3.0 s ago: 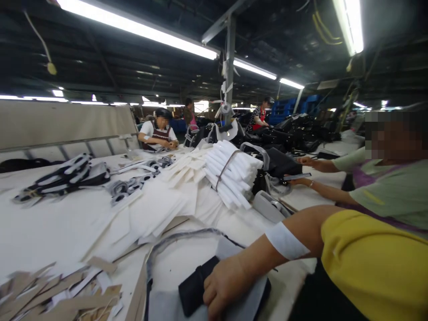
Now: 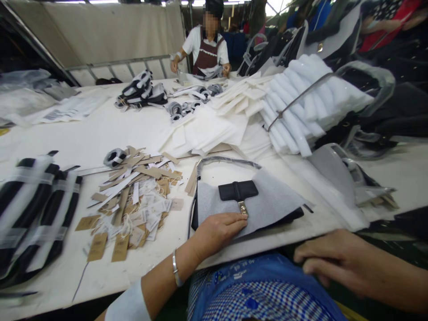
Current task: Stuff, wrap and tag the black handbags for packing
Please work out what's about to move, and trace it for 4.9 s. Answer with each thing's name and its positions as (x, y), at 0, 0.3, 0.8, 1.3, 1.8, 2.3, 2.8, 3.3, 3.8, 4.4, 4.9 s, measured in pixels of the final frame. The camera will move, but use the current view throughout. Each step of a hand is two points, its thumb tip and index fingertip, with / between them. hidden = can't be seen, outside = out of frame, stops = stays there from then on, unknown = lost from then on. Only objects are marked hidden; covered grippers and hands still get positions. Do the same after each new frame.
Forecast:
left hand: (240, 230)/(249, 225) (241, 231)/(251, 225) (239, 208)/(241, 202) (242, 203)/(242, 204) (243, 205)/(240, 202) (241, 205)/(242, 204) (244, 204)/(241, 204) (245, 204)/(240, 203) (245, 204)/(240, 203) (244, 205)/(240, 203) (242, 205)/(243, 204)

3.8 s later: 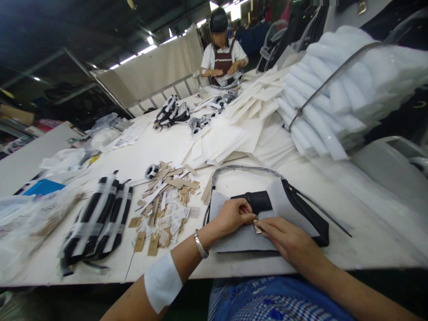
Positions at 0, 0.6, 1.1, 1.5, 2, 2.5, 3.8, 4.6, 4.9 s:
left hand: (257, 218)/(252, 216) (256, 218)/(252, 216) (254, 218)/(256, 217) (250, 223)/(260, 220) (248, 223)/(255, 219) (248, 221)/(256, 217) (251, 219)/(249, 219) (251, 218)/(251, 219) (251, 215)/(253, 215)

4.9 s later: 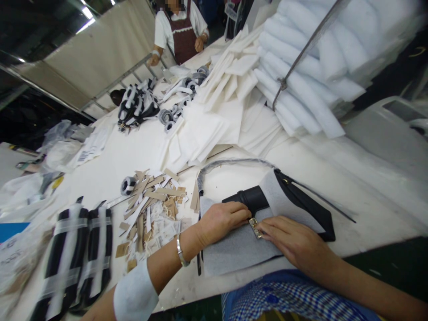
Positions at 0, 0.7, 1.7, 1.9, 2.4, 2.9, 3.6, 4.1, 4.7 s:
left hand: (248, 222)/(249, 219) (241, 217)/(242, 222) (254, 233)/(253, 233) (257, 237)/(260, 230) (257, 236)/(258, 234) (250, 235)/(252, 239) outside (267, 313)/(262, 286) (249, 257)/(263, 245)
right hand: (267, 236)/(256, 230) (267, 234)/(256, 228) (266, 236)/(256, 230) (266, 235)/(257, 230) (265, 235)/(257, 228) (265, 235)/(256, 227) (267, 239)/(256, 228) (267, 240)/(256, 228) (285, 246)/(267, 226)

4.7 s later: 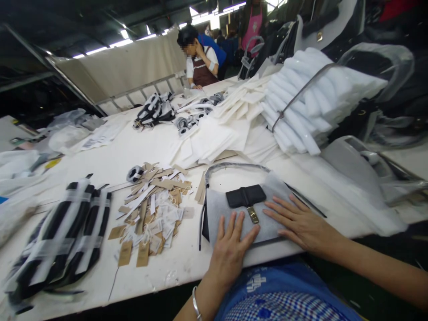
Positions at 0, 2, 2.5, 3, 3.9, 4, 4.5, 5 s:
white rectangular foam pad: hidden hidden hidden (240, 169) (243, 194) (258, 212) (263, 214) (251, 225)
right hand: (276, 231)/(263, 213) (274, 162)/(266, 158) (246, 105)/(247, 97) (261, 146)/(255, 139) (266, 196)/(246, 185) (268, 216)/(249, 204) (281, 220)/(255, 207) (259, 234)/(241, 222)

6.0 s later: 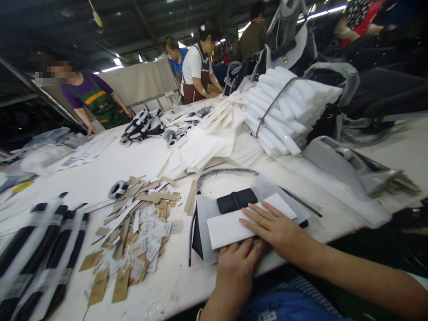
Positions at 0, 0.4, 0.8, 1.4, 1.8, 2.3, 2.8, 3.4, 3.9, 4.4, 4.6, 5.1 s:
black handbag with protective sheet: (242, 217) (245, 217) (242, 217) (240, 219) (238, 213) (240, 210) (237, 210) (234, 207) (232, 206) (236, 209) (239, 211) (231, 218)
white rectangular foam pad: (249, 222) (249, 221) (249, 222) (246, 222) (235, 220) (236, 216) (231, 212) (227, 209) (227, 207) (232, 209) (243, 214) (233, 224)
left hand: (256, 251)/(266, 237) (250, 255)/(261, 243) (257, 242)/(263, 217) (249, 239)/(264, 221) (239, 232)/(253, 217) (231, 230)/(250, 217) (229, 229)/(243, 210) (228, 226)/(237, 206) (227, 227)/(235, 205) (230, 227)/(244, 206) (241, 228)/(254, 213) (239, 237)/(249, 220)
right hand: (261, 230)/(242, 220) (257, 236)/(242, 222) (262, 234)/(249, 225) (307, 220)/(309, 236) (324, 209)/(311, 219) (330, 181)/(327, 183) (323, 187)/(320, 191) (306, 239)/(306, 244) (266, 245)/(259, 213) unknown

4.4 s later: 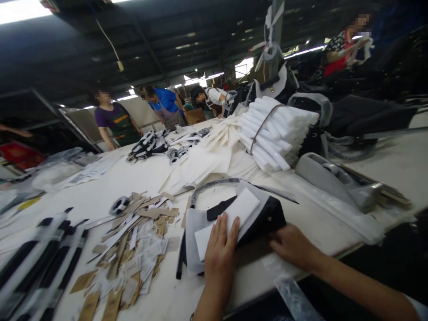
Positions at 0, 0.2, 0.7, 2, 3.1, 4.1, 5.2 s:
black handbag with protective sheet: (231, 223) (234, 225) (227, 233) (228, 230) (227, 231) (232, 234) (232, 235)
white rectangular foam pad: (227, 223) (238, 229) (228, 239) (229, 235) (229, 230) (230, 228) (230, 226)
long white foam strip: hidden hidden hidden (306, 190) (264, 202) (272, 203) (274, 203)
left hand: (226, 243)/(238, 220) (237, 244)/(248, 227) (235, 254)/(244, 235) (226, 248)/(247, 232) (240, 262)/(246, 232) (238, 242)/(246, 229) (239, 243)/(246, 230)

